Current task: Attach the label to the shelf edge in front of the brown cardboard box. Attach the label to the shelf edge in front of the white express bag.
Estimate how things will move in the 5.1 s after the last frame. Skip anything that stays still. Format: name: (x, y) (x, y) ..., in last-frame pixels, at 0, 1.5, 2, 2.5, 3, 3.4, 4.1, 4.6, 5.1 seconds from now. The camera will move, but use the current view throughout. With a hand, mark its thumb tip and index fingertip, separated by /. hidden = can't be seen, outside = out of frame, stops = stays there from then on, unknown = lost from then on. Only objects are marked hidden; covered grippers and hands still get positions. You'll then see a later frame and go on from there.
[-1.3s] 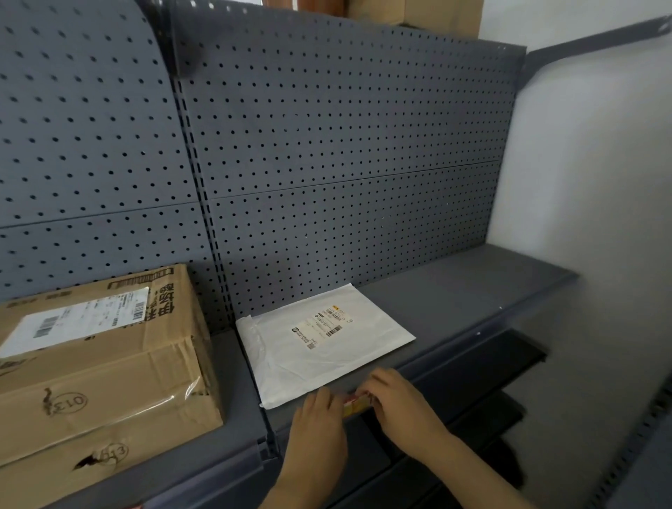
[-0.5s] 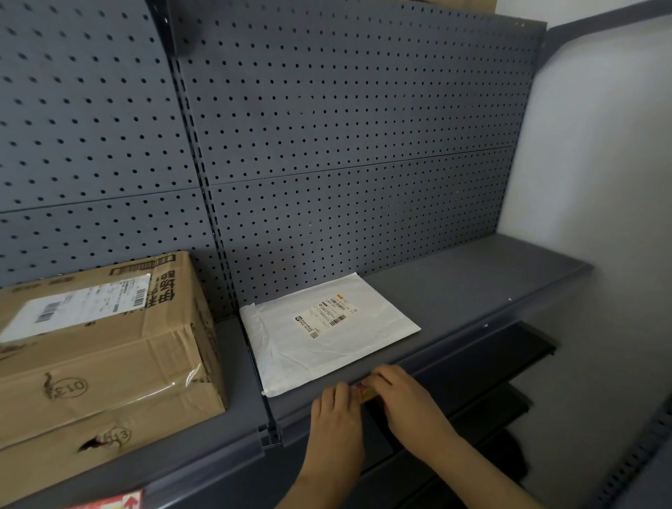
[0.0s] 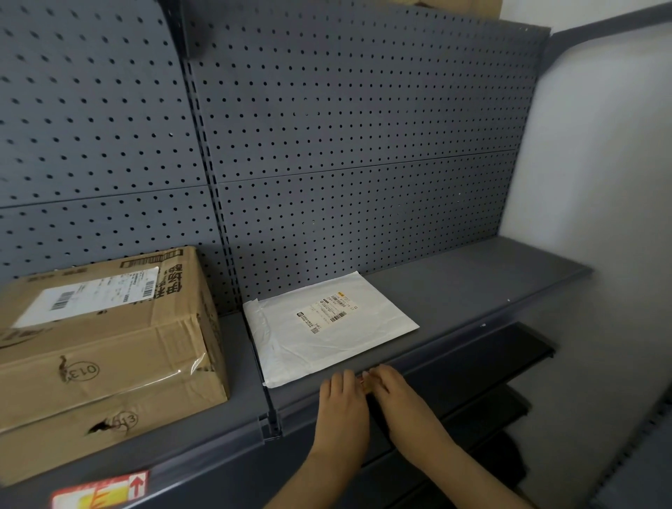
red and yellow shelf label: (363, 385) (342, 395) (342, 395) (342, 395) (342, 395) (342, 395) hidden hidden hidden
red and yellow label E: (101, 493) (94, 500) outside (114, 503) (125, 496) stops
left hand: (350, 448)/(355, 415) outside outside outside outside/(95, 503) outside/(99, 503) outside outside outside
right hand: (377, 402)/(362, 368) outside/(107, 485) outside outside/(130, 507) outside/(141, 498) outside/(139, 493) outside outside outside

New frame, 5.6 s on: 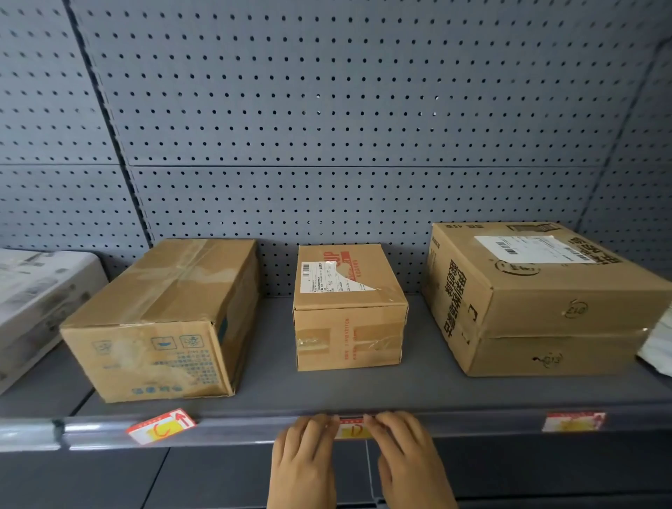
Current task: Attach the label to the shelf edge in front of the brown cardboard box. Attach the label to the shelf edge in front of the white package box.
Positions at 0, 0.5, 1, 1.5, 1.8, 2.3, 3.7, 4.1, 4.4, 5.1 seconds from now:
left hand: (321, 456)/(336, 422) (313, 466)/(329, 420) (322, 497)/(343, 426) (321, 470)/(338, 424) (325, 480)/(340, 426) (164, 490)/(174, 442) (100, 463)/(136, 437) (109, 484)/(135, 436) (115, 494)/(142, 436) (44, 502)/(85, 449)
right hand: (385, 459)/(365, 425) (376, 487)/(362, 429) (383, 487)/(375, 422) (366, 488)/(369, 428) (375, 497)/(369, 433) (240, 483)/(216, 457) (186, 462)/(167, 428) (192, 484)/(177, 421) (183, 504)/(176, 426) (99, 475)/(101, 452)

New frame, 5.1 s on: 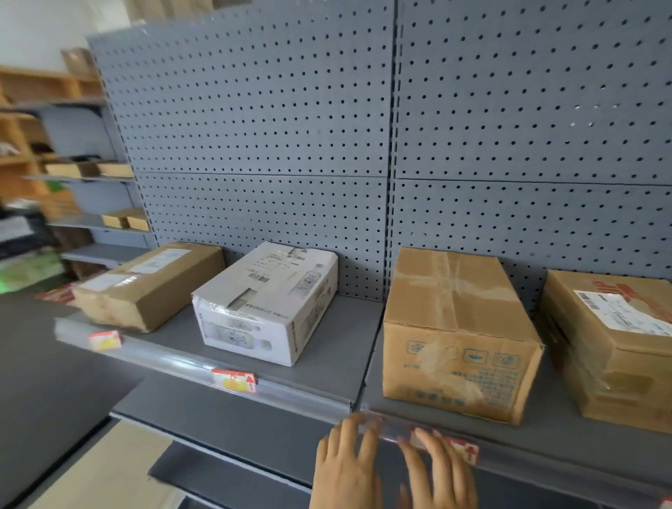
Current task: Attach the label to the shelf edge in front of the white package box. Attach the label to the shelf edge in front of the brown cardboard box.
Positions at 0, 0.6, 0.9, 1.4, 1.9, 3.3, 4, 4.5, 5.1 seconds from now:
red and yellow label A: (105, 340) (105, 340) (105, 340) (105, 340) (105, 340) (105, 340) (103, 338) (113, 348) (115, 349)
left hand: (374, 480)/(388, 438) (207, 394)/(220, 369) (205, 386)/(219, 368) (203, 386)/(215, 368) (198, 387)/(215, 367) (123, 396)/(139, 371) (86, 336)/(90, 330) (82, 337)/(88, 334) (86, 341)/(91, 338)
right hand: (407, 470)/(399, 446) (245, 393)/(243, 370) (250, 396)/(247, 375) (248, 402)/(247, 376) (257, 404)/(245, 383) (159, 398)/(151, 400) (98, 331)/(108, 326) (129, 361)/(118, 344) (122, 365)/(111, 345)

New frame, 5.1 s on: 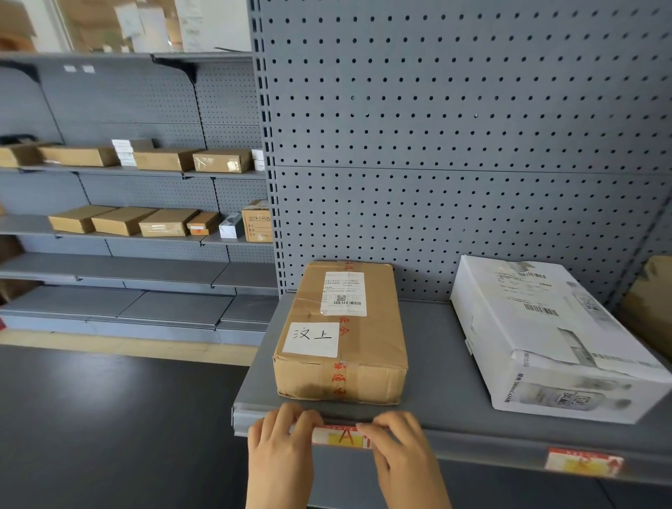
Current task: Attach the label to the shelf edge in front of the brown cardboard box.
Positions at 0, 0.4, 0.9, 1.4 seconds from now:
left hand: (307, 435)/(318, 429) (300, 436)/(313, 429) (296, 436)/(315, 422) (321, 441)/(328, 432)
right hand: (373, 461)/(357, 435) (368, 452)/(350, 433) (362, 467)/(349, 440) (370, 436)/(384, 428)

